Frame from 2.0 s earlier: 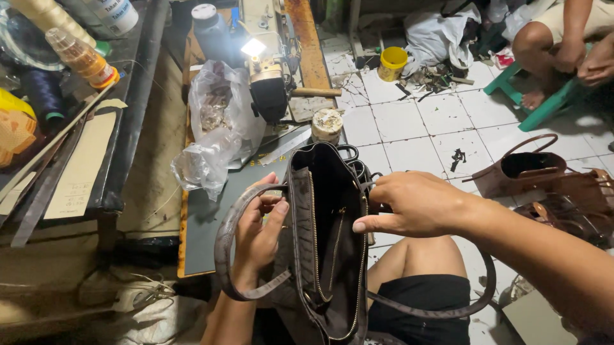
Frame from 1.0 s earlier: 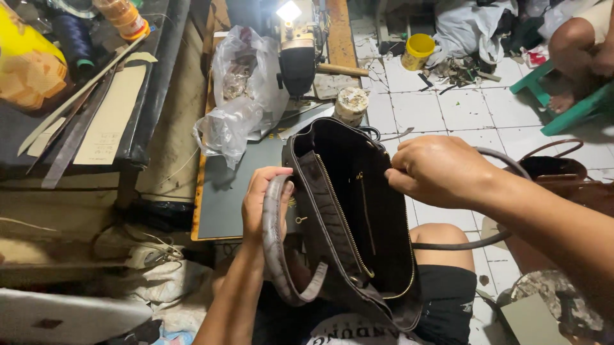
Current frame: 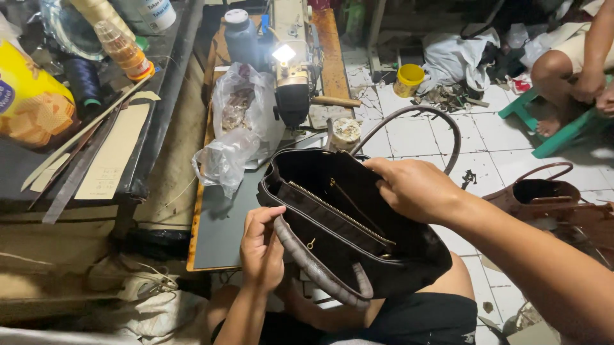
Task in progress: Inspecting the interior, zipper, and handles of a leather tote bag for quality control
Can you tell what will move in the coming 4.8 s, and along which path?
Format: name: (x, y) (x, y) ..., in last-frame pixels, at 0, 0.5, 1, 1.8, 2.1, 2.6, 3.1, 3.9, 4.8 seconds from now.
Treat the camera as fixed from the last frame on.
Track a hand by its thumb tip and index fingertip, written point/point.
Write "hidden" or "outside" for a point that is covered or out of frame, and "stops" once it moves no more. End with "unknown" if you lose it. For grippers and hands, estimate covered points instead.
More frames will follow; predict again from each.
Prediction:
left hand: (280, 227)/(284, 211) (286, 236)/(285, 221) (289, 236)/(290, 219) (290, 237)/(287, 222) (291, 238)/(288, 224) (291, 238)/(288, 224) (292, 238)/(286, 226) (290, 234)/(284, 223) (256, 206)/(250, 194)
right hand: (380, 185)/(363, 169) (374, 181)/(355, 166) (380, 195)/(370, 178) (381, 194)/(368, 181) (380, 196)/(366, 184) (380, 196)/(364, 183) (380, 196)/(366, 185) (376, 197)/(368, 173) (361, 179)/(359, 176)

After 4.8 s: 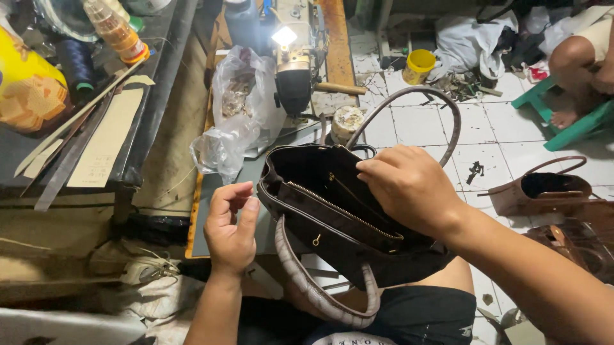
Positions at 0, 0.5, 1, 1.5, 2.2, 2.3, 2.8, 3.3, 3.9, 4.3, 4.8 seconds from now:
dark brown leather tote bag: (349, 217) (348, 219) (345, 219) (345, 220) (346, 221) (347, 221) (359, 211) (362, 213) (359, 215) (343, 211) (336, 217)
left hand: (254, 198)/(248, 185) (249, 174)/(244, 165) (257, 162)/(254, 155) (265, 169)/(264, 158) (260, 167)/(254, 165) (257, 166)/(254, 160) (284, 175)/(282, 167) (282, 174)/(282, 157) (283, 224)/(300, 218) (259, 204)/(274, 204) (253, 199)/(267, 202)
right hand: (363, 172)/(361, 169) (320, 184)/(316, 175) (301, 188)/(294, 182) (292, 187)/(270, 167) (284, 183)/(290, 179) (291, 186)/(286, 174) (339, 154)/(334, 137) (391, 183)/(401, 164) (401, 197)/(419, 209) (399, 208)/(393, 178) (397, 219)/(381, 196)

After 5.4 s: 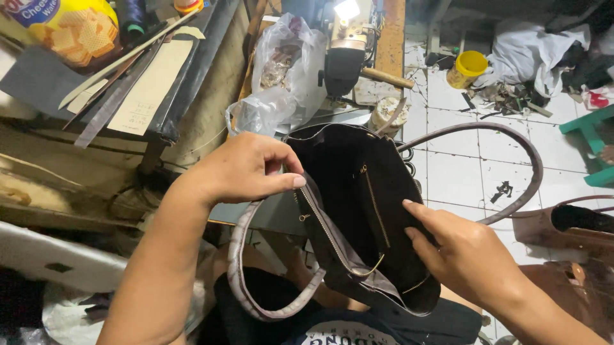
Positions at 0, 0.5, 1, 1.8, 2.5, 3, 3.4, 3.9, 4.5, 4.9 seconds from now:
left hand: (300, 183)/(299, 180) (328, 143)/(316, 131) (324, 134)/(322, 133) (323, 148)/(319, 140) (287, 174)/(297, 180) (280, 164)/(292, 175) (277, 162)/(300, 155) (303, 222)/(263, 152) (283, 168)/(297, 170) (279, 166)/(289, 180)
right hand: (411, 237)/(406, 203) (413, 236)/(403, 204) (410, 237)/(403, 202) (375, 164)/(380, 118) (376, 148)/(394, 152) (395, 153)/(408, 156) (387, 168)/(396, 144) (392, 195)/(414, 203) (393, 188)/(418, 203) (391, 186)/(421, 201)

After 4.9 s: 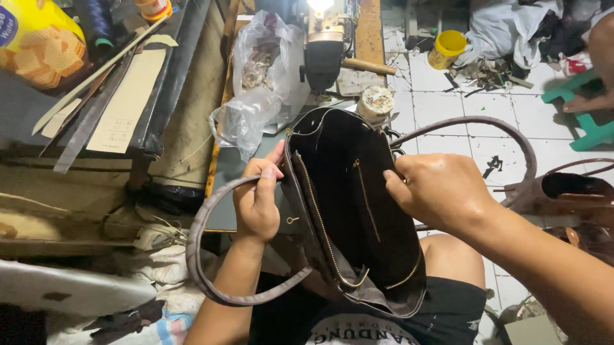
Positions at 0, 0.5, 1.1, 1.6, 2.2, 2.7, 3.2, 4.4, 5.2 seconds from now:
left hand: (269, 167)/(280, 180) (267, 169)/(280, 179) (269, 162)/(278, 179) (268, 159)/(277, 176) (268, 158)/(278, 175) (297, 159)/(278, 175) (296, 156)/(278, 155) (271, 127)/(267, 116) (296, 145)/(298, 131)
right hand: (384, 174)/(415, 186) (385, 166)/(422, 174) (352, 122)/(350, 117) (324, 136)/(320, 121) (318, 125)/(325, 119) (318, 131)/(322, 121) (308, 135)/(313, 129) (307, 131)/(311, 135) (341, 135)/(339, 117)

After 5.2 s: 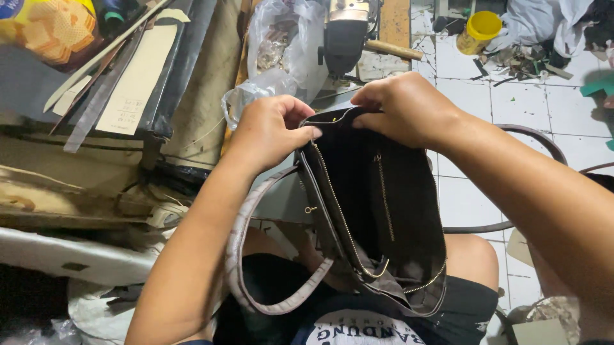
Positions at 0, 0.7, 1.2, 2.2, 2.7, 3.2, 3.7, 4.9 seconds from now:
left hand: (310, 134)/(313, 119) (305, 132)/(332, 118) (299, 128)/(335, 123) (304, 133)/(311, 108) (307, 132)/(319, 116) (305, 135)/(324, 118) (307, 135)/(325, 114) (321, 128)/(316, 112)
right hand: (359, 125)/(358, 105) (367, 121)/(363, 109) (338, 113)/(342, 114) (381, 120)/(377, 111) (375, 110)/(357, 99) (379, 109)/(363, 95) (352, 122)/(345, 112) (336, 120)/(340, 115)

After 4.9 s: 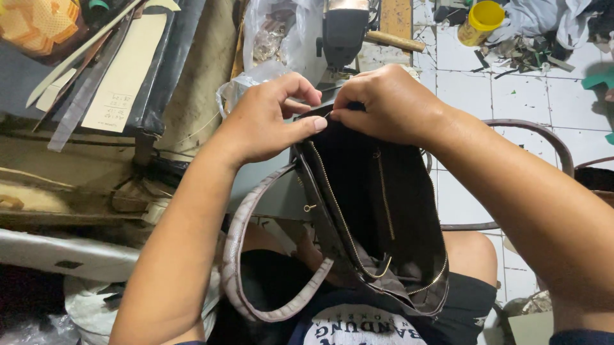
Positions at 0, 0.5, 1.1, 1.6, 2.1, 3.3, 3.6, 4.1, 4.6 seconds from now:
dark brown leather tote bag: (371, 209) (371, 206) (374, 207) (375, 207) (380, 208) (302, 144) (310, 143) (314, 137) (320, 135)
left hand: (320, 125)/(315, 108) (321, 117)/(322, 117) (328, 119)/(327, 113) (319, 123)/(322, 121) (269, 218)/(272, 215) (338, 228)/(331, 213) (354, 229)/(338, 213) (358, 219)/(351, 214) (365, 221)/(355, 213)
right hand: (335, 116)/(339, 110) (369, 124)/(363, 98) (395, 125)/(393, 87) (434, 235)/(462, 241) (418, 163)/(443, 163) (368, 201)/(355, 183) (379, 211)/(370, 189) (373, 208)/(368, 192) (380, 204)/(376, 191)

